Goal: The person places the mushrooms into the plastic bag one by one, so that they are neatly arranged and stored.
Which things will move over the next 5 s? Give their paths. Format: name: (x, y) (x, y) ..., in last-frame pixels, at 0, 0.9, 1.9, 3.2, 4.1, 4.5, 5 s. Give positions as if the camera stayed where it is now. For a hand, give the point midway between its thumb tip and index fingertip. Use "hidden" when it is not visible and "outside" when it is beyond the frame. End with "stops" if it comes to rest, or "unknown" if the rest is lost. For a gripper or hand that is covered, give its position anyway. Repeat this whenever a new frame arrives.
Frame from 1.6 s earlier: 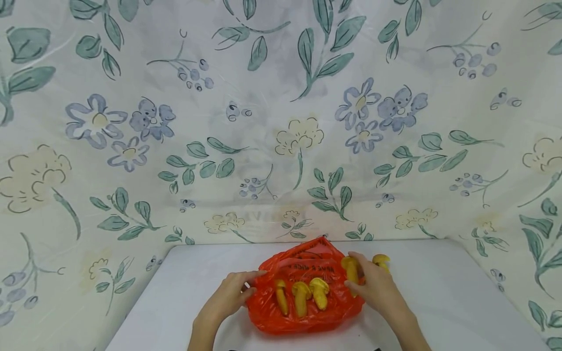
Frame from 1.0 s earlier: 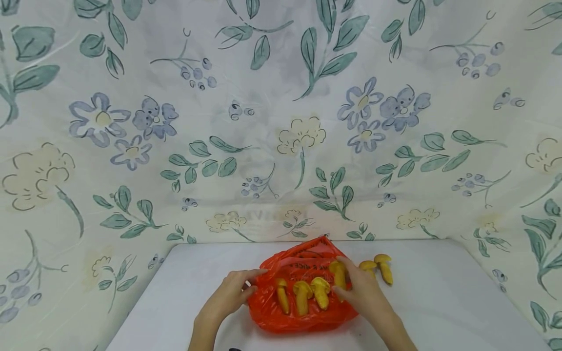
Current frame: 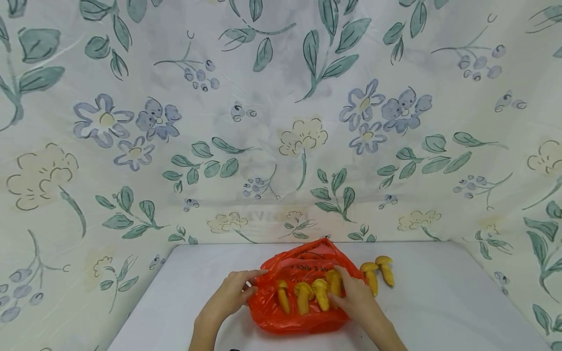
right hand: (316, 280) (315, 286) (326, 277) (357, 262) (370, 262) (372, 264) (372, 268)

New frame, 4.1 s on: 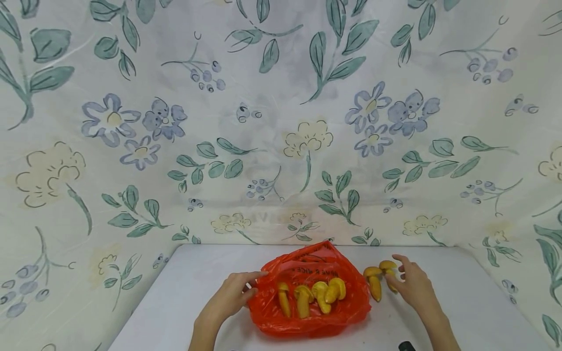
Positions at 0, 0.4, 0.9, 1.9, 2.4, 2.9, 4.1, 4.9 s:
right hand: (374, 266) (376, 268) (376, 272) (379, 275) (380, 277) (380, 278) (382, 271) (374, 267)

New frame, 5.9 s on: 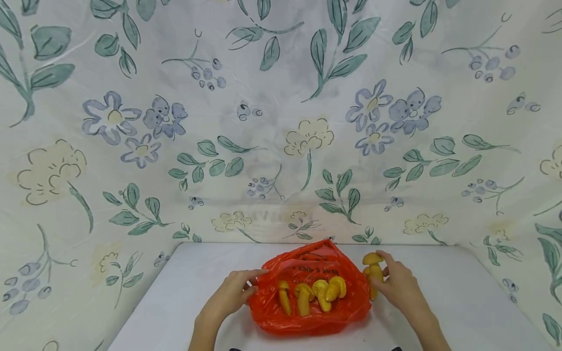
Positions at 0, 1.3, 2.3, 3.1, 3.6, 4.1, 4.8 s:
yellow mushroom: (374, 265) (337, 270) (302, 285) (298, 291) stops
right hand: (358, 265) (320, 268) (287, 281) (282, 287) (285, 285) (295, 278) (321, 267)

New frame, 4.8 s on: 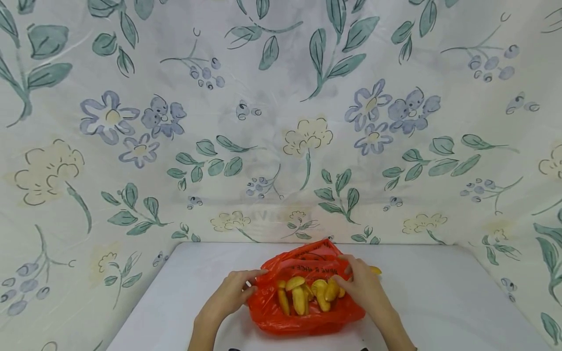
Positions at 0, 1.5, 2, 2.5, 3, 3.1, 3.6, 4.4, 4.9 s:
right hand: (320, 267) (355, 268) (357, 270) (357, 274) stops

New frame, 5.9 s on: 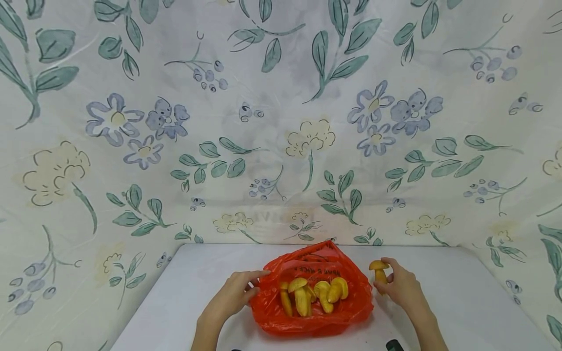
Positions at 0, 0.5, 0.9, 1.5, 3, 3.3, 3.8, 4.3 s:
yellow mushroom: (379, 272) (377, 269) (371, 267) (360, 267) (326, 282) (322, 286) (319, 290) (320, 291)
right hand: (364, 271) (361, 268) (355, 266) (343, 266) (308, 280) (304, 284) stops

